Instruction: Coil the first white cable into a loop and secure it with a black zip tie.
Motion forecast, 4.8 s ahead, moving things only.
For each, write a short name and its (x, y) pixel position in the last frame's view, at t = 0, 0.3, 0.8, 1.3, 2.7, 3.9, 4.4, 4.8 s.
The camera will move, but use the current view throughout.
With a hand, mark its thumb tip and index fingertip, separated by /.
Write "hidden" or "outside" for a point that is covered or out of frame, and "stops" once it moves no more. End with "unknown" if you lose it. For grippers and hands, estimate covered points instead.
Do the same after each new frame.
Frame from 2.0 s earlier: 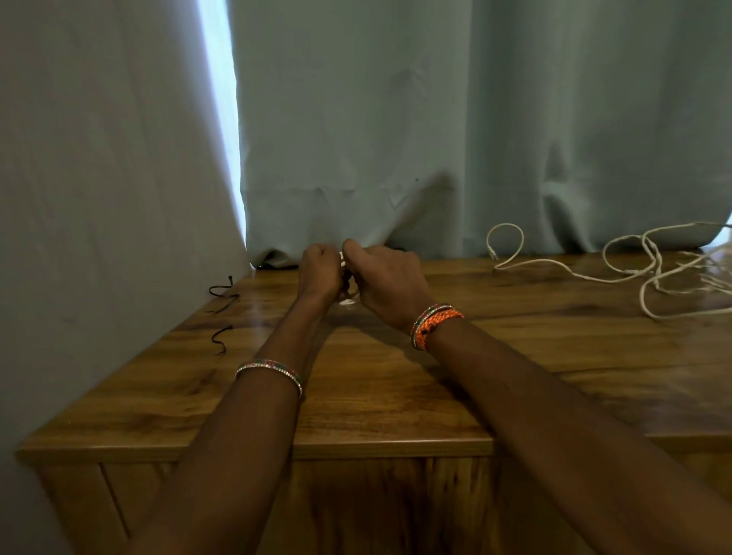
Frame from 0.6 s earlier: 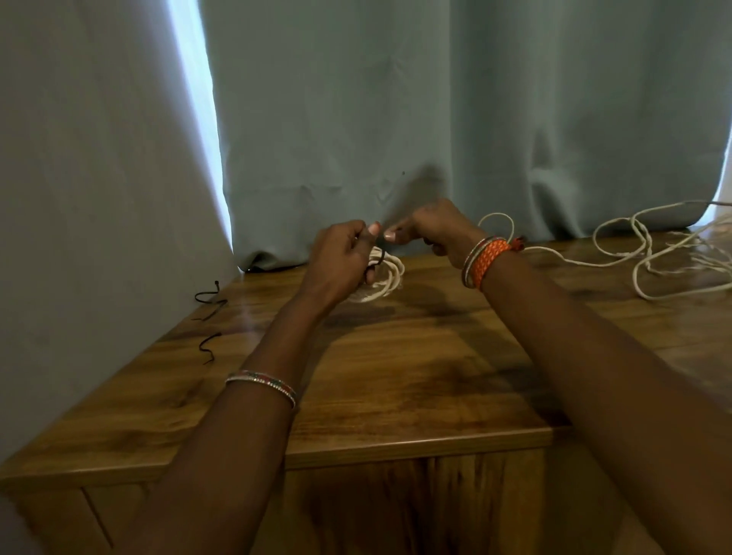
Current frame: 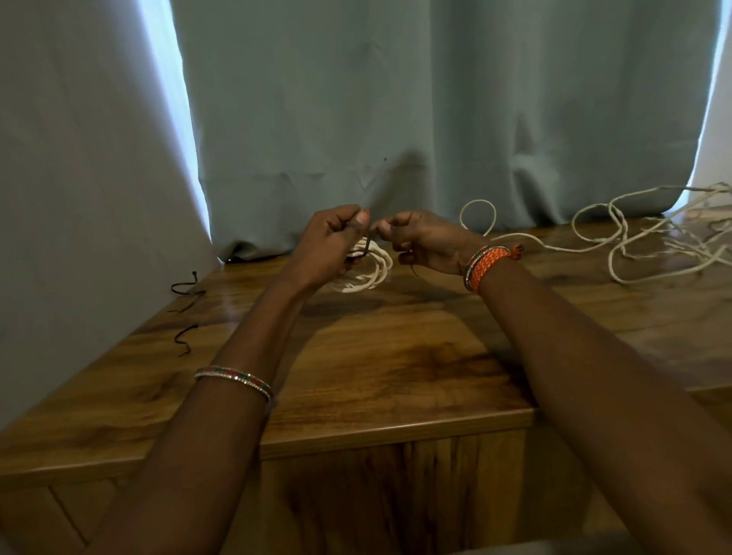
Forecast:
coiled white cable: (366, 266) (367, 272) (369, 245) (362, 262) (328, 253) (350, 265) (361, 252) (366, 253)
black zip tie: (367, 244) (367, 244) (361, 218) (346, 239) (320, 242) (345, 243) (358, 229) (357, 231)
left hand: (364, 211)/(367, 238) (367, 212)/(373, 235) (356, 184)/(364, 202) (349, 200)/(349, 228) (308, 201)/(314, 226) (340, 203)/(345, 230) (352, 195)/(355, 213) (350, 192)/(358, 215)
right hand: (376, 231)/(372, 234) (369, 224)/(364, 225) (371, 211)/(370, 208) (351, 248)/(345, 257) (322, 261)/(319, 267) (355, 221)/(350, 217) (361, 222)/(363, 222) (364, 245)/(360, 238)

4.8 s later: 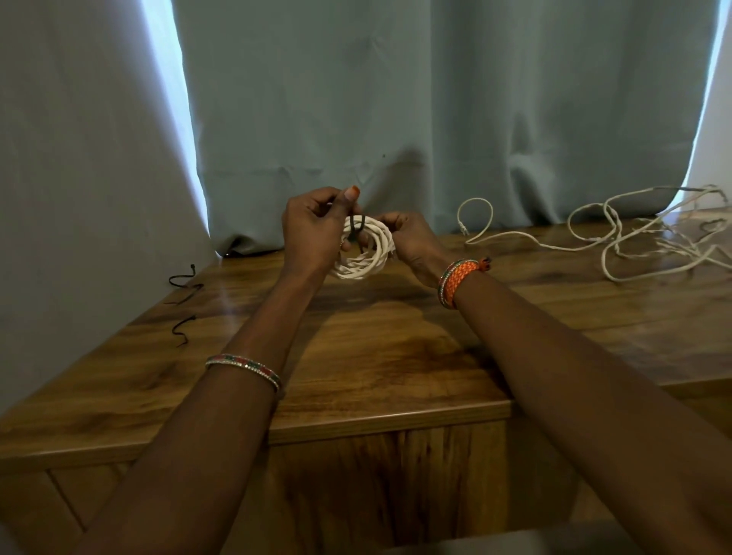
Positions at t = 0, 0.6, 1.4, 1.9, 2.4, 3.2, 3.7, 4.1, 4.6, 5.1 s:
coiled white cable: (364, 247) (347, 247) (318, 247) (329, 262) (341, 256) (355, 249) (326, 260) (317, 283) (332, 272) (329, 278)
black zip tie: (356, 225) (335, 234) (311, 235) (320, 228) (337, 231) (344, 230) (319, 243) (315, 274) (334, 249) (325, 249)
left hand: (350, 187)/(356, 209) (318, 187)/(329, 217) (287, 198)/(300, 227) (301, 201)/(311, 228) (326, 197)/(331, 225) (338, 188)/(344, 213) (310, 214)/(312, 231) (308, 254)/(309, 262) (331, 225)/(329, 240) (315, 255)/(324, 256)
right hand: (362, 240)/(359, 233) (367, 207)/(364, 206) (313, 239)/(313, 248) (327, 236)/(319, 228) (350, 219)/(337, 211) (354, 236)/(353, 225) (336, 245)/(322, 242) (323, 264)/(310, 258) (335, 230)/(326, 230) (320, 253)/(328, 246)

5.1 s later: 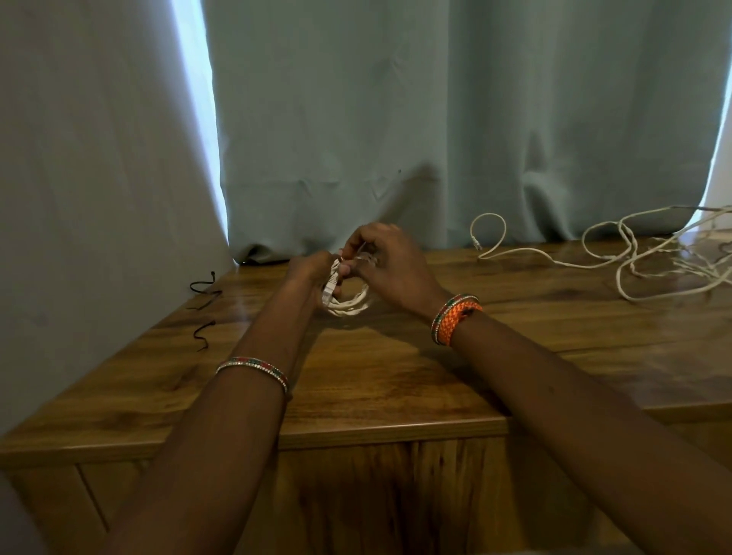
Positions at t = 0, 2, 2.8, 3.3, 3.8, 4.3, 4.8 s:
coiled white cable: (345, 288) (342, 278) (369, 287) (370, 291) (372, 279) (366, 275) (361, 279)
black zip tie: (342, 261) (338, 254) (371, 266) (374, 262) (371, 223) (372, 246) (366, 248)
left hand: (332, 266)/(341, 267) (321, 249)/(322, 256) (361, 233)/(364, 245) (359, 244)/(365, 257) (363, 237)/(370, 246) (349, 231)/(355, 238) (347, 231)/(357, 235)
right hand: (338, 265)/(345, 258) (351, 270)/(346, 271) (368, 256)/(369, 270) (376, 240)/(377, 240) (375, 219)/(369, 225) (371, 223)/(372, 224) (366, 242)/(373, 245)

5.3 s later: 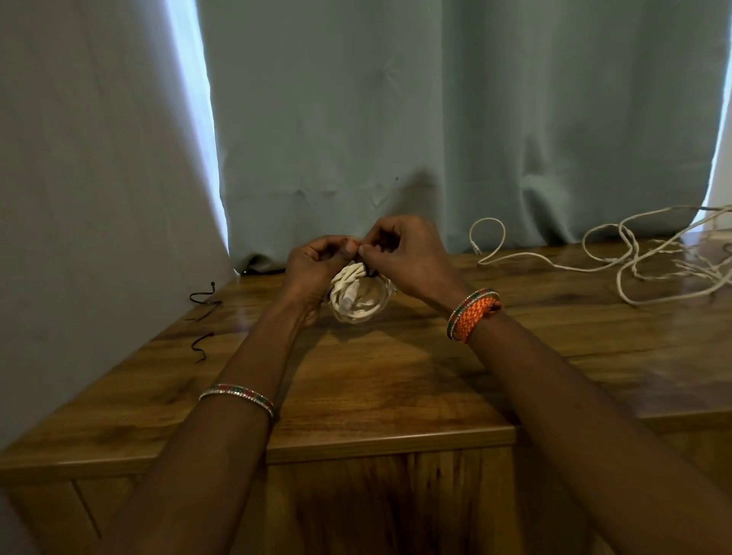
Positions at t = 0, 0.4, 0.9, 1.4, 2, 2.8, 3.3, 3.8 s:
coiled white cable: (358, 292) (357, 290) (358, 289) (351, 288) (361, 301) (373, 269) (365, 253) (362, 256)
black zip tie: (368, 267) (369, 265) (344, 247) (344, 255) (371, 264) (389, 240) (386, 230) (374, 237)
left hand: (354, 246)/(358, 244) (352, 240)/(351, 240) (316, 226)/(325, 230) (305, 218)/(310, 226) (347, 226)/(351, 242) (386, 251)/(382, 273) (374, 231)/(385, 250) (371, 230)/(376, 261)
right hand: (362, 247)/(364, 250) (358, 244)/(359, 243) (344, 244)/(352, 254) (353, 257)/(348, 257) (360, 252)/(365, 258) (388, 233)/(389, 235) (378, 225)/(387, 230) (394, 239)/(373, 219)

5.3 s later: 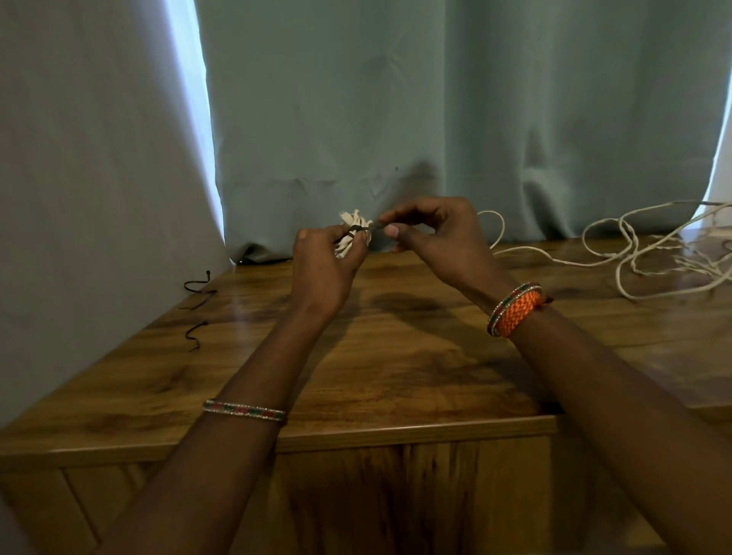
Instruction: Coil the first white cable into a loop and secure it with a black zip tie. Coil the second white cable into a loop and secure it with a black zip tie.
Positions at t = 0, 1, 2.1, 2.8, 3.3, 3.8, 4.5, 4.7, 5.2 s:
coiled white cable: (353, 233) (360, 237) (362, 236) (375, 241) (380, 278) (379, 271) (242, 254) (148, 295) (128, 371)
black zip tie: (364, 228) (374, 240) (376, 240) (383, 243) (369, 252) (374, 249) (247, 231) (155, 277) (118, 354)
left hand: (363, 228)/(365, 242) (373, 238)/(374, 230) (380, 243)/(373, 241) (389, 247)/(384, 246) (351, 235)/(372, 261) (363, 273)/(367, 251) (228, 243)/(226, 243) (28, 251)/(36, 239) (43, 318)/(80, 294)
right hand: (387, 227)/(380, 216) (386, 245)/(389, 243) (390, 240)/(388, 239) (392, 244)/(391, 233) (396, 261)/(388, 250) (395, 258)/(397, 256) (265, 247)/(268, 250) (163, 291)/(182, 291) (135, 324)/(156, 343)

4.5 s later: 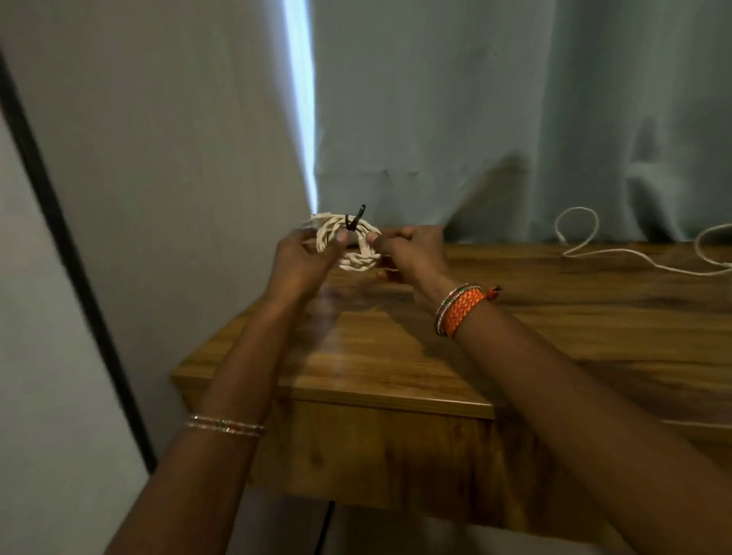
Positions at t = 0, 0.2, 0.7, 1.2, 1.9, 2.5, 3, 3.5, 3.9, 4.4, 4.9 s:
coiled white cable: (348, 241) (272, 270) (255, 329) stops
black zip tie: (353, 222) (278, 256) (249, 314) stops
long white cable: (703, 272) (703, 272) (703, 272) (703, 272) (703, 272) (729, 220) (610, 223) (640, 262) (671, 296) (641, 244) (625, 279)
left hand: (340, 232)/(335, 231) (207, 232)/(207, 222) (209, 282)/(229, 266) (409, 231)/(419, 218) (569, 273)/(562, 254) (526, 246)/(528, 262) (475, 239)/(474, 249) (495, 239)/(494, 250) (493, 244)/(481, 253) (488, 234)/(501, 237) (473, 227)/(481, 238)
right hand: (368, 237)/(370, 239) (287, 268)/(297, 269) (263, 293)/(276, 309) (465, 214)/(456, 190) (624, 265)/(646, 241) (583, 236)/(570, 231) (597, 250)/(593, 225) (517, 248)/(492, 233) (574, 210)/(569, 224) (478, 296)/(483, 293) (454, 282)/(458, 281)

